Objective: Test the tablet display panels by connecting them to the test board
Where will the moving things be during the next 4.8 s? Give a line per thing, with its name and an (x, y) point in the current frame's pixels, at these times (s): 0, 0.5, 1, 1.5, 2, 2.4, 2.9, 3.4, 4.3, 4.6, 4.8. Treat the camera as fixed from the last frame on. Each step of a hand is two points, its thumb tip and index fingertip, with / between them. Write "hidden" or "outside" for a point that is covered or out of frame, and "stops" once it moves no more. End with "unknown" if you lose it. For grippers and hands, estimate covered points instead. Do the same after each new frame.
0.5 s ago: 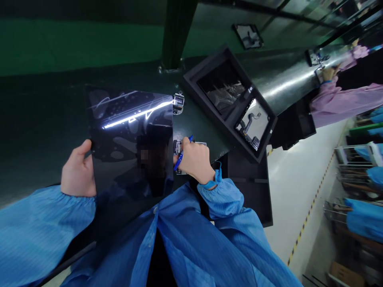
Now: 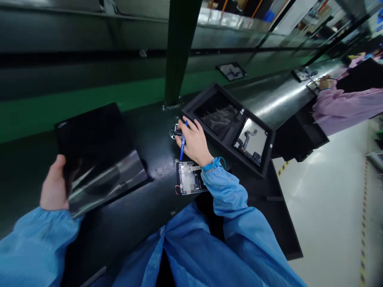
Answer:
tablet display panel: hidden (100, 81) (67, 92) stops
tablet display panel: (217, 112) (217, 112) (217, 112) (231, 101) (209, 62) (136, 172) (151, 168) (150, 164) (150, 168) (151, 170) (151, 172)
blue pen: (183, 141) (225, 151) (243, 159) (231, 156) (234, 160) (193, 183) (194, 196) (168, 206) (162, 157) (164, 160) (181, 166)
test circuit board: (192, 178) (192, 178) (192, 178) (192, 178) (192, 178) (192, 175) (195, 166) stops
right hand: (177, 135)/(176, 124) (218, 138)/(218, 130) (242, 148)/(243, 144) (231, 147)/(230, 144) (231, 149)/(232, 144) (185, 176)/(191, 162) (178, 180)/(177, 176) (144, 192)/(156, 202) (145, 156)/(154, 152) (144, 159)/(158, 155) (159, 162)/(166, 157)

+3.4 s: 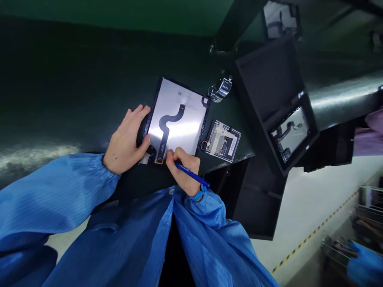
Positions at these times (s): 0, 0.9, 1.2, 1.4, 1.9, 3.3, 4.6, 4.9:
tablet display panel: (178, 124) (176, 127) (179, 130) (180, 132) (186, 134) (175, 130) (174, 133) (174, 137)
blue pen: (191, 175) (198, 119) (205, 123) (226, 138) (240, 160) (227, 149) (232, 164) (251, 170)
test circuit board: (223, 141) (223, 141) (223, 141) (223, 141) (223, 141) (215, 152) (215, 153) (228, 157)
left hand: (150, 134)/(151, 108) (152, 134)/(156, 114) (176, 123)/(176, 118) (191, 128)/(187, 131) (208, 148)/(206, 148) (199, 149)/(200, 148) (140, 130)/(146, 129) (180, 143)/(171, 118)
right hand: (169, 152)/(179, 166) (180, 110)/(191, 109) (183, 113)/(200, 114) (204, 123)/(211, 120) (215, 151)/(219, 147) (223, 139)/(221, 135) (212, 171)/(228, 141) (228, 174)/(244, 138)

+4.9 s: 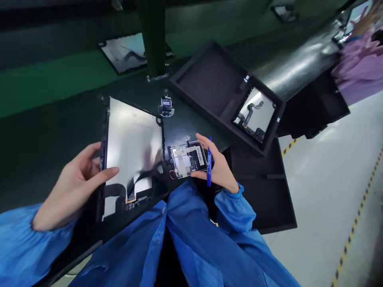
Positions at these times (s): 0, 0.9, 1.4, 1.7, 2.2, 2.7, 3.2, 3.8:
tablet display panel: (133, 159) (123, 154) (109, 145) (113, 148) (117, 149) (122, 146) (121, 144) (129, 147)
blue pen: (209, 163) (191, 167) (190, 151) (186, 150) (184, 151) (156, 157) (150, 159) (165, 118)
test circuit board: (189, 159) (188, 158) (171, 150) (170, 150) (170, 149) (147, 150) stops
left hand: (125, 165)/(118, 146) (91, 150)/(113, 153) (66, 151)/(93, 142) (68, 150)/(92, 142) (71, 151)/(99, 145) (78, 154)/(104, 144) (81, 151)/(108, 146) (86, 153)/(115, 152)
right hand: (189, 175)/(195, 136) (169, 176)/(165, 140) (170, 152)/(176, 133) (175, 149)/(178, 144) (174, 149)/(178, 145) (138, 159)/(152, 121) (126, 159)/(151, 119) (138, 100)/(148, 105)

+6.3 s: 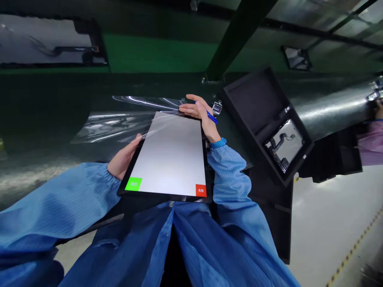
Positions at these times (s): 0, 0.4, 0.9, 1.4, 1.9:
tablet display panel: (171, 155) (171, 157) (171, 144) (169, 142) (165, 144)
blue pen: (211, 116) (213, 113) (187, 148) (239, 159) (216, 157)
left hand: (139, 138)/(160, 141) (140, 137)/(163, 141) (142, 137)/(160, 137) (142, 139)/(157, 137) (137, 138)/(144, 133)
right hand: (197, 98)/(187, 97) (208, 95)/(191, 93) (166, 161)/(167, 127) (227, 142)/(221, 135) (191, 158)/(198, 132)

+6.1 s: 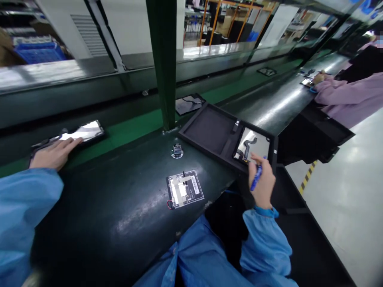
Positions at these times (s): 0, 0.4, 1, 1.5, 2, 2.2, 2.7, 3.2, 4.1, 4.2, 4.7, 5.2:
tablet display panel: (71, 140) (63, 160) (63, 160) (63, 160) (63, 160) (63, 160) (63, 160) (63, 160) hidden hidden hidden hidden
tablet display panel: (252, 148) (252, 148) (255, 151) (256, 141) (139, 192) (138, 193) (134, 190) (133, 190) (121, 200) (123, 200) (133, 195) (137, 191)
blue pen: (257, 175) (273, 173) (270, 177) (274, 175) (244, 196) (218, 208) (158, 218) (164, 205) (153, 188) (160, 191) (184, 190) (186, 188)
left hand: (80, 148)/(87, 147) (144, 129)/(147, 120) (250, 160)/(247, 151) (243, 142)/(244, 135) (128, 207)/(121, 199) (123, 213)/(118, 197) (118, 216)/(112, 193) (121, 213)/(116, 193) (135, 201)/(140, 196) (142, 207)/(148, 205) (160, 197)/(159, 192) (163, 190)/(163, 191)
right hand: (251, 164)/(250, 159) (270, 169)/(277, 164) (270, 172)/(273, 167) (274, 169)/(278, 166) (232, 174)/(226, 174) (190, 184)/(195, 193) (135, 215)/(145, 219) (135, 199)/(147, 200) (126, 207)/(142, 191) (135, 210)/(148, 195) (163, 190)/(170, 187) (174, 178)/(175, 180)

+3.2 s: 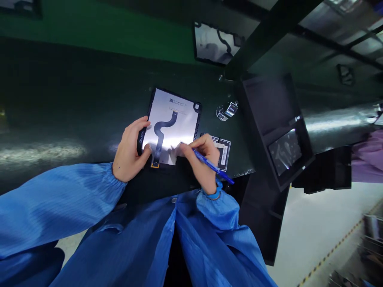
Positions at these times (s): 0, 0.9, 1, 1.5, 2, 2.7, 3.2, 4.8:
tablet display panel: (172, 130) (179, 137) (184, 138) (187, 138) (176, 133) (176, 134) (175, 133) (180, 142)
blue pen: (212, 166) (228, 146) (235, 154) (243, 164) (222, 158) (222, 158) (219, 154) (220, 165)
test circuit board: (216, 153) (216, 153) (216, 153) (212, 154) (207, 153) (209, 153) (210, 154) (236, 160)
left hand: (149, 146)/(152, 122) (187, 146)/(188, 143) (193, 156)/(196, 158) (205, 154)/(203, 149) (200, 148)/(195, 147) (200, 148)/(196, 148) (199, 148)/(195, 148) (150, 119)/(164, 123)
right hand: (181, 143)/(189, 150) (192, 150)/(207, 141) (202, 160)/(213, 150) (221, 152)/(227, 152) (217, 142)/(213, 144) (217, 142)/(213, 145) (206, 148)/(211, 143) (210, 149)/(225, 121)

